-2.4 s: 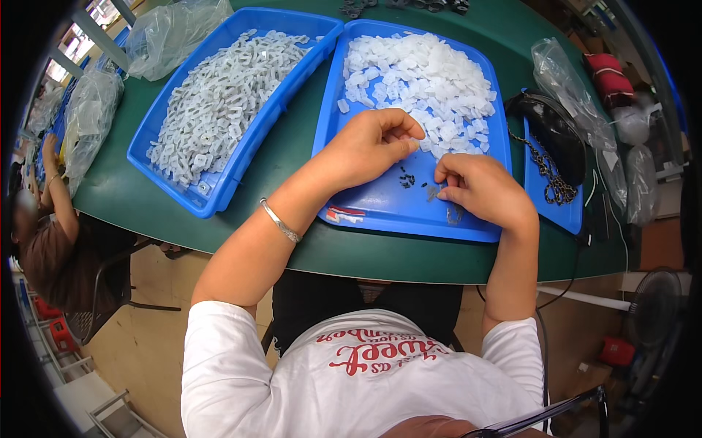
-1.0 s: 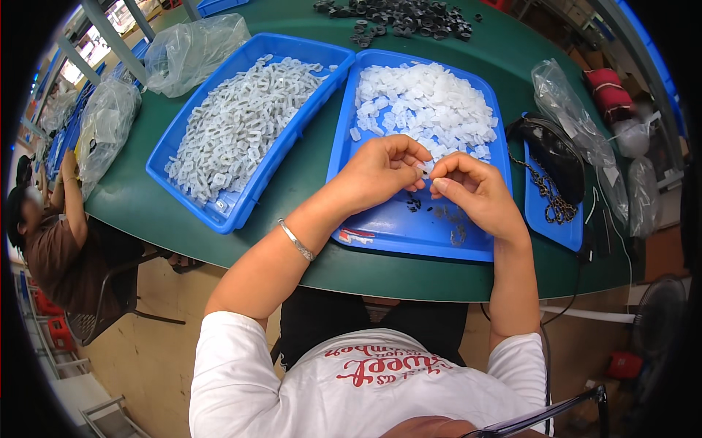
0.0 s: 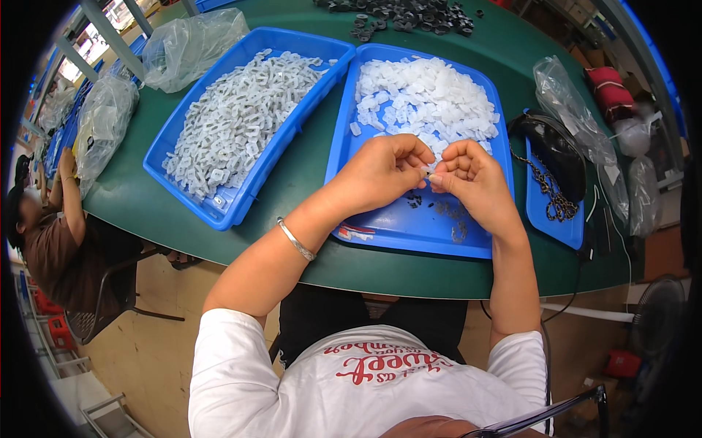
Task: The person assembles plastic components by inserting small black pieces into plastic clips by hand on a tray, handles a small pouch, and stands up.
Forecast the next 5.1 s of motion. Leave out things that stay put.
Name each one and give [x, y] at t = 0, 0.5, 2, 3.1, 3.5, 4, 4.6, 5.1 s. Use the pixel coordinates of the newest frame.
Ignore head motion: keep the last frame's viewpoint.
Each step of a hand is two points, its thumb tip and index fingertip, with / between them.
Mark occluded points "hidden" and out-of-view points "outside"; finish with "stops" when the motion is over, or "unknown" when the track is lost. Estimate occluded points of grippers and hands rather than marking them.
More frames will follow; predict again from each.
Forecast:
translucent white plastic clip: [430, 172] [430, 167] [420, 143] hidden hidden hidden hidden hidden
left hand: [425, 175]/[429, 164] [424, 170]/[430, 161] [412, 148]/[416, 137] [380, 147]/[381, 148] [394, 144]/[399, 139] [408, 159]/[418, 150] [419, 167]/[424, 157] [420, 169]/[425, 157]
right hand: [436, 175]/[440, 160] [436, 171]/[444, 159] [436, 170]/[434, 165] [422, 192]/[421, 188] [425, 192]/[424, 188] [436, 171]/[430, 162] [429, 171]/[435, 160] [429, 175]/[433, 162]

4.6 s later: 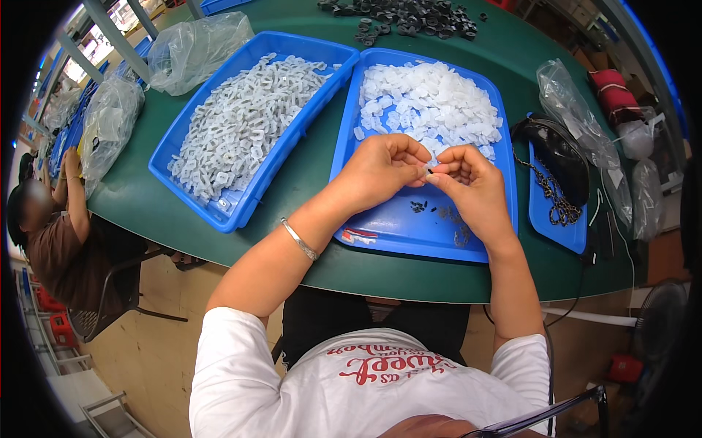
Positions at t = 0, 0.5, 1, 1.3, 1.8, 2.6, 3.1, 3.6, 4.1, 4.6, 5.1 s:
translucent white plastic clip: [431, 165] [430, 168] [433, 170] [436, 173] [407, 138] [423, 161] [430, 161] [414, 154] [411, 160] [428, 157] [425, 168]
small black insert: [430, 171] [429, 174] [430, 174] [434, 178] hidden hidden hidden [414, 153] [418, 157] [421, 162] [424, 167]
left hand: [422, 171]/[426, 161] [422, 174]/[428, 162] [423, 176]/[429, 165] [431, 181]/[434, 167] [416, 152]/[414, 138] [422, 162]/[426, 152] [427, 160]/[431, 151] [411, 159]/[419, 149] [411, 165]/[419, 157] [426, 163]/[435, 156] [423, 168]/[432, 164]
right hand: [432, 176]/[438, 165] [431, 179]/[436, 167] [434, 179]/[443, 164] [436, 180]/[447, 160] [449, 203]/[451, 190] [450, 213]/[450, 203] [459, 212]/[459, 203] [456, 200]/[455, 192] [436, 207]/[434, 198] [449, 201]/[447, 196] [452, 193]/[450, 186]

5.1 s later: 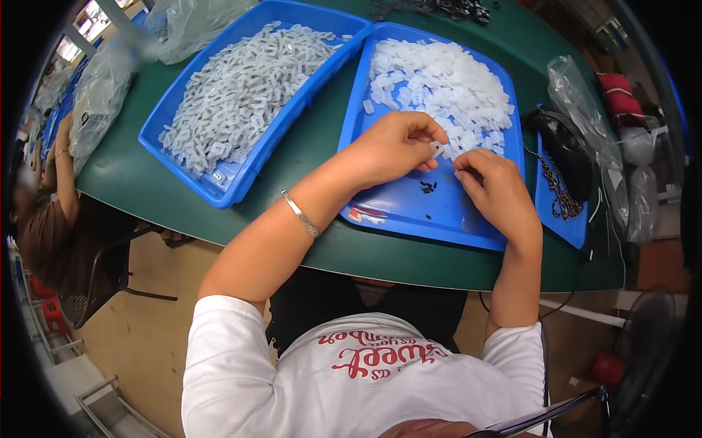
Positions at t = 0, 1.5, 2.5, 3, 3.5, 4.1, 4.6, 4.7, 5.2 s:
small black insert: [437, 148] [445, 153] [444, 160] hidden hidden hidden hidden hidden hidden
left hand: [436, 149]/[445, 146] [440, 156]/[448, 145] [437, 157]/[447, 147] [437, 153]/[444, 146] [438, 149]/[443, 145] [321, 40]/[316, 20] [372, 117]/[375, 105] [374, 120]/[376, 110] [417, 159]/[414, 150]
right hand: [462, 177]/[461, 170] [457, 147]/[453, 145] [453, 160]/[456, 147] [449, 160]/[449, 153] [454, 156]/[450, 150] [447, 161]/[447, 155] [430, 196]/[429, 180] [431, 195]/[430, 183] [435, 188]/[438, 185]

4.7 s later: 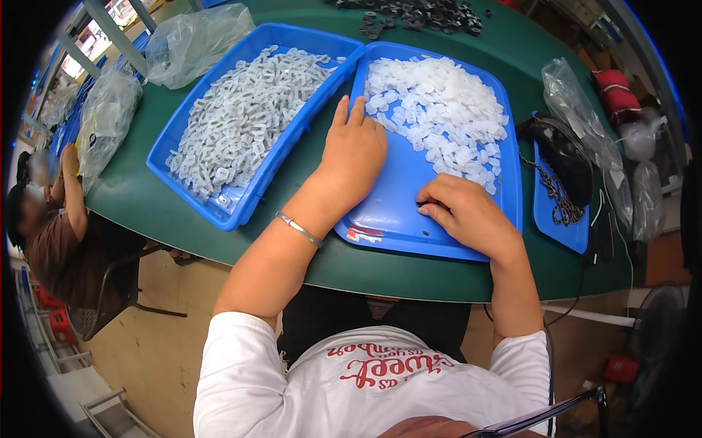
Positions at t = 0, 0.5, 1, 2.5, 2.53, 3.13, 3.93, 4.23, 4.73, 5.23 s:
translucent white plastic clip: hidden hidden hidden [424, 170] [425, 171] [430, 171] [447, 180] [444, 167] stops
left hand: [369, 139]/[371, 130] [412, 176]/[408, 167] [425, 162]/[420, 155] [421, 166]/[427, 163] [421, 167]/[427, 162] [426, 168]/[428, 162] [440, 176]/[445, 175] [434, 162]/[436, 158] [433, 162]/[433, 152] [434, 162]/[435, 152]
right hand: [428, 210]/[426, 198] [431, 203]/[434, 200] [440, 197]/[440, 192] [438, 198]/[436, 193] [439, 197]/[436, 191] [441, 182]/[436, 177] [455, 168]/[453, 163] [459, 160]/[456, 158] [447, 168]/[447, 162] [445, 167]/[453, 161]

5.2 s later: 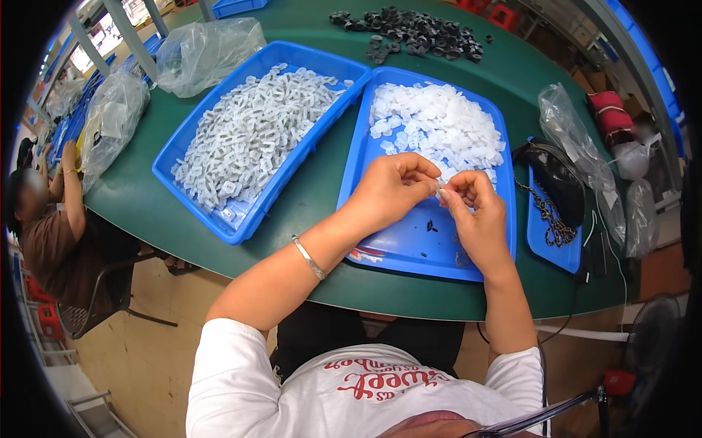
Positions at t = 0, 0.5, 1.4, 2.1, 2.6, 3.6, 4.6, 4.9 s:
translucent white plastic clip: [440, 188] [446, 188] hidden [438, 190] [427, 178] [428, 188] [435, 197] [434, 198]
left hand: [434, 187]/[435, 177] [440, 196]/[440, 184] [433, 199]/[435, 189] [436, 195]/[440, 182] [427, 180]/[433, 171] [429, 192]/[436, 184] [431, 196]/[435, 191] [432, 189]/[429, 183]
right hand: [444, 192]/[452, 187] [445, 197]/[456, 185] [440, 200]/[446, 193] [443, 200]/[448, 191] [471, 225]/[474, 220] [460, 242]/[466, 237] [454, 207]/[448, 203] [445, 204]/[443, 198]

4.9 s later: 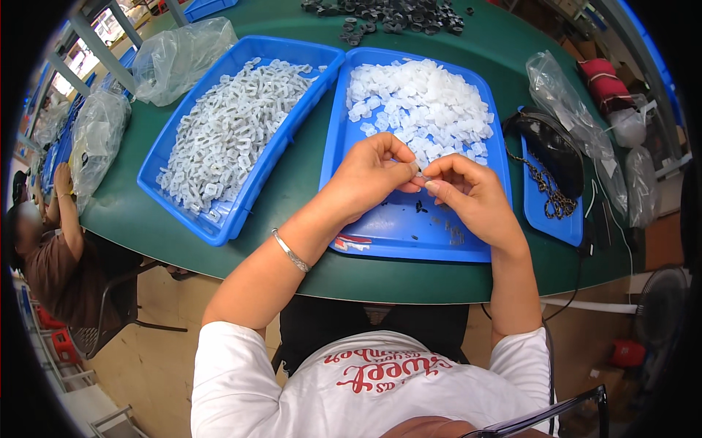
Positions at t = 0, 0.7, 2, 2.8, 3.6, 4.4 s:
translucent white plastic clip: hidden hidden hidden hidden [402, 160] [424, 169]
left hand: [417, 169]/[413, 162] [421, 174]/[420, 161] [424, 173]/[424, 163] [393, 159]/[397, 148] [404, 167]/[403, 155] [416, 177]/[419, 164]
right hand: [432, 183]/[429, 177] [432, 177]/[437, 164] [429, 180]/[431, 171] [428, 212]/[430, 203] [431, 184]/[430, 181] [426, 183]/[433, 168]

